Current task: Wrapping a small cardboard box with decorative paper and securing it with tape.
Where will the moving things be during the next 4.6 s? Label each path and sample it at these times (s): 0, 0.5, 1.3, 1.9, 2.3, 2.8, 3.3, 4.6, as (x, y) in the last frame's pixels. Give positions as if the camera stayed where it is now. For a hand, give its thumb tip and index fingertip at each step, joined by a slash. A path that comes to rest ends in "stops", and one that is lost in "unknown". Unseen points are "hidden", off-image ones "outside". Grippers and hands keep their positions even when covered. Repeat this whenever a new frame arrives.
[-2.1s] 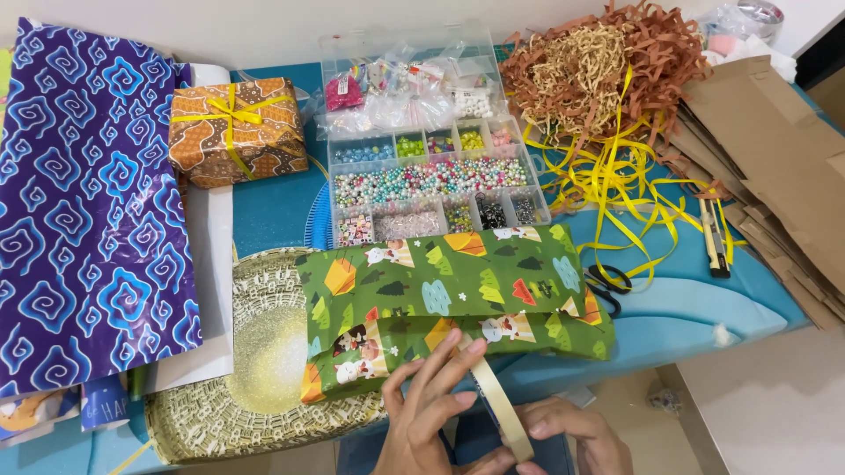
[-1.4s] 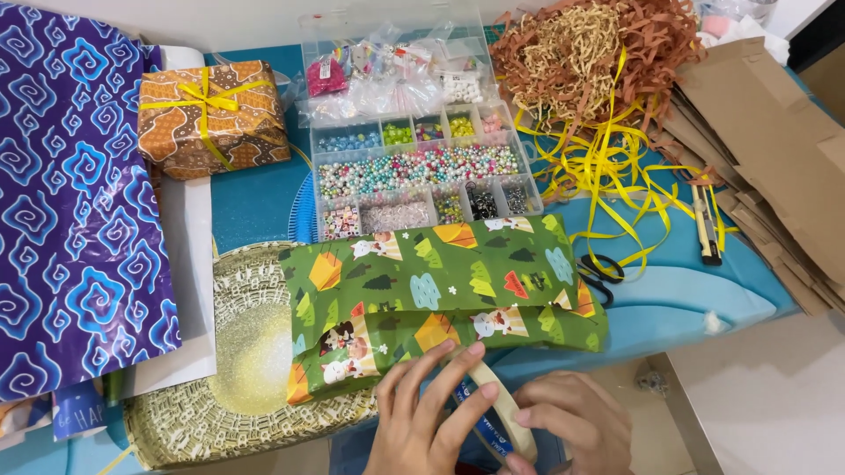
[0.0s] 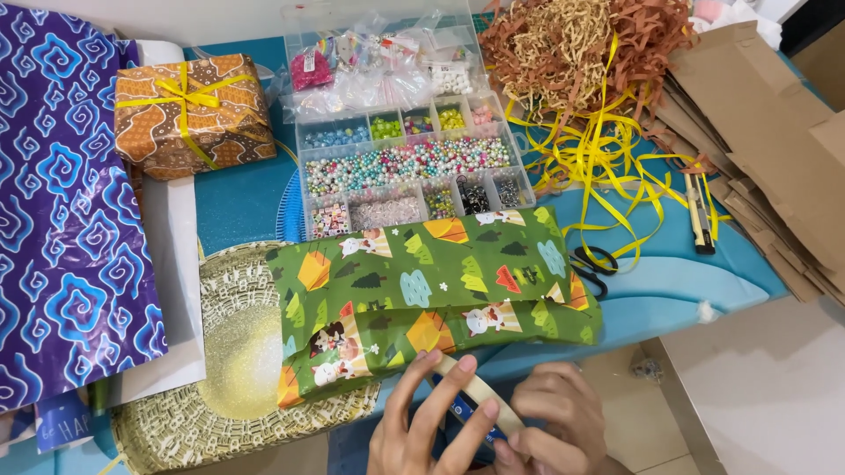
roll of clear tape: (477, 406) (478, 409) (474, 399) (462, 403) (470, 413) (459, 400) (467, 410) (467, 422)
left hand: (496, 439)/(494, 395) (495, 433)/(499, 393) (487, 417)/(489, 383) (487, 433)/(484, 383) (494, 437)/(493, 393) (470, 440)/(476, 389) (490, 427)/(499, 404) outside/(488, 401)
right hand: (507, 442)/(521, 442) (504, 434)/(525, 442) (489, 435)/(513, 410) (509, 424)/(502, 398) (526, 410)/(518, 412) (491, 449)/(526, 449) (506, 437)/(519, 439) (524, 456)/(499, 424)

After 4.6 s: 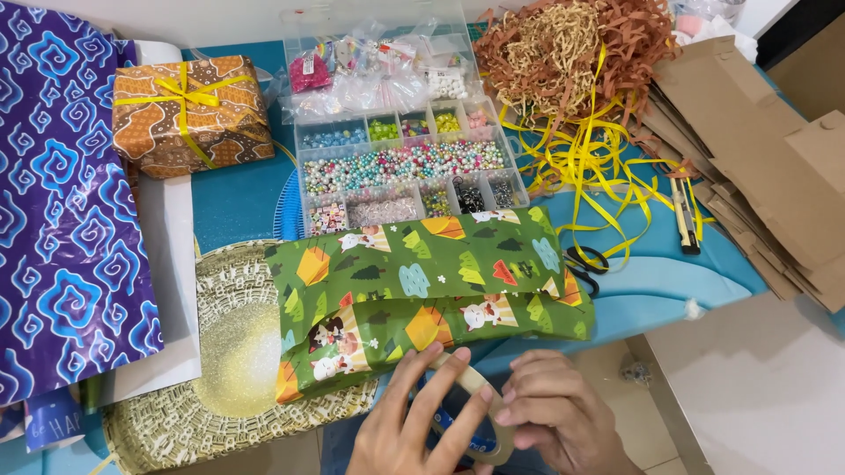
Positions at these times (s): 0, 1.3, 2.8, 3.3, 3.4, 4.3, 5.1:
roll of clear tape: (467, 409) (493, 449) (487, 427) (474, 434) (473, 432) (451, 449) (459, 439)
black-handled scissors: (577, 264) (577, 264) (612, 268) (664, 240) (696, 208) (544, 428) (573, 419)
left hand: (490, 470)/(488, 388) (511, 462)/(515, 403) (527, 448)/(525, 380) (519, 452)/(515, 381) (516, 451)/(511, 379) outside/(494, 378) outside/(479, 340)
right hand: (523, 441)/(498, 411) (519, 400)/(508, 394) (627, 293)/(621, 262) (700, 257)/(690, 220) (706, 239)/(717, 194) (552, 463)/(524, 415) (589, 459)/(543, 400)

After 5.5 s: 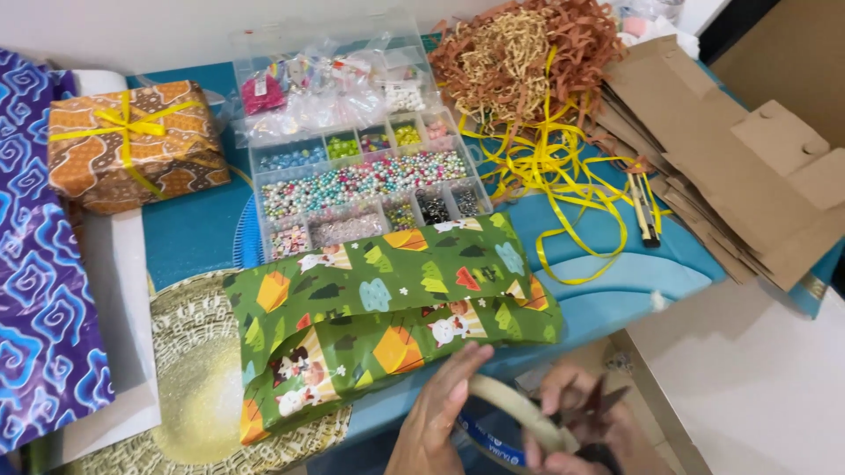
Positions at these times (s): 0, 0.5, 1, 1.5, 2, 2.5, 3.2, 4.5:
roll of clear tape: (512, 425) (606, 242) stops
black-handled scissors: (591, 425) (590, 251) (578, 253) stops
left hand: (471, 443)/(467, 383) (473, 437)/(424, 379) (460, 408)/(476, 378) (451, 410)/(468, 394) (411, 402)/(425, 387) (440, 380)/(414, 333) (419, 367)/(412, 358) (422, 365)/(396, 373)
right hand: (540, 459)/(546, 417) (596, 274)/(590, 225) (598, 256)/(588, 225) (461, 428)/(453, 417) (535, 428)/(527, 415) (432, 311)/(440, 308) (446, 337)/(453, 333) (442, 341)/(448, 329)

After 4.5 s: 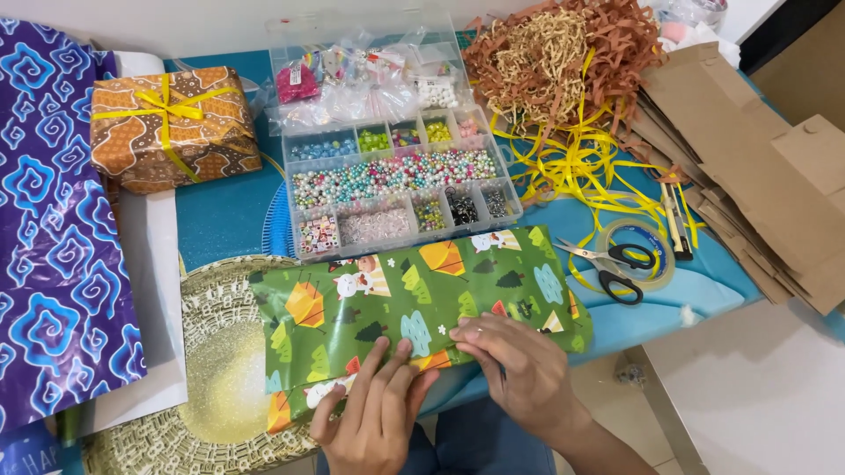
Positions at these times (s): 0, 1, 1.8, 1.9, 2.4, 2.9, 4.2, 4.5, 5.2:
box in green patterned wrapping paper: (420, 322) (402, 334) (404, 335) (404, 335) (400, 337) (401, 331) (401, 331) (396, 332) (385, 334)
left hand: (440, 368)/(413, 374) (409, 385)/(403, 360) (446, 380)/(421, 329) (443, 382)/(420, 332) (447, 359)/(434, 316) (478, 374)/(438, 311) (479, 377)/(471, 311) (494, 376)/(494, 298) (491, 372)/(505, 322)
right hand: (461, 345)/(470, 334) (450, 379)/(467, 370) (447, 380)/(470, 370) (448, 380)/(471, 369) (450, 383)/(472, 368) (512, 426)/(486, 418) (475, 375)/(475, 316) (496, 367)/(494, 321) (520, 365)/(512, 328)

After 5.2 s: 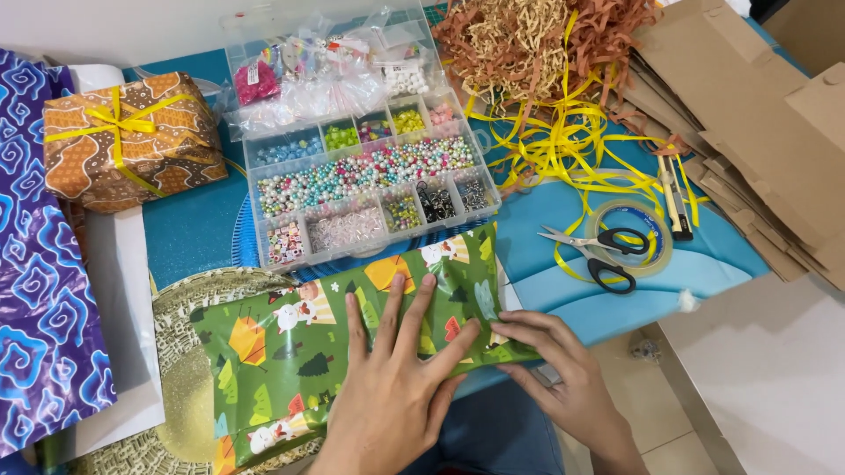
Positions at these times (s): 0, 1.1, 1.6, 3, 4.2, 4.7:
box in green patterned wrapping paper: (359, 340) (357, 342) (355, 348) (358, 349) (371, 351) (377, 346)
left hand: (469, 376)/(480, 323) (380, 383)/(383, 338) (401, 393)/(383, 357) (419, 462)/(409, 411) (498, 405)/(469, 297) (496, 414)/(473, 298)
right hand: (503, 364)/(493, 326) outside outside (520, 333)/(533, 298) (508, 299)/(509, 244) (516, 286)/(520, 244)

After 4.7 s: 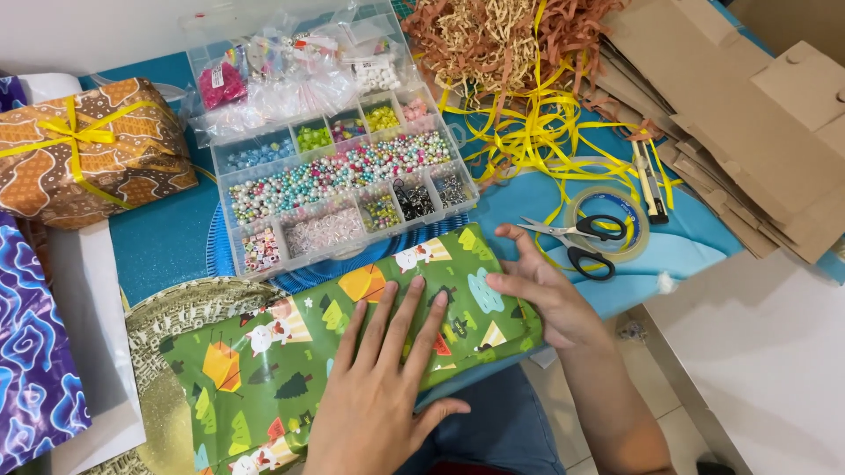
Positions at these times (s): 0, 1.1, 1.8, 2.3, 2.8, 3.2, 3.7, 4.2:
box in green patterned wrapping paper: (354, 348) (347, 350) (339, 354) (338, 350) (333, 353) (335, 352) (336, 351) (337, 360)
left hand: (477, 408)/(445, 294) (470, 387)/(463, 323) (473, 383)/(459, 332) (470, 378)/(459, 333) (474, 372)/(461, 329) (469, 373)/(457, 344) (457, 373)/(466, 342) (483, 382)/(468, 360)
right hand: (491, 279)/(494, 236) (465, 276)/(478, 251) (441, 263)/(465, 238) (460, 298)/(477, 260) (465, 375)/(468, 331) (497, 346)/(476, 342) (487, 352)/(477, 348) (490, 377)/(485, 356)

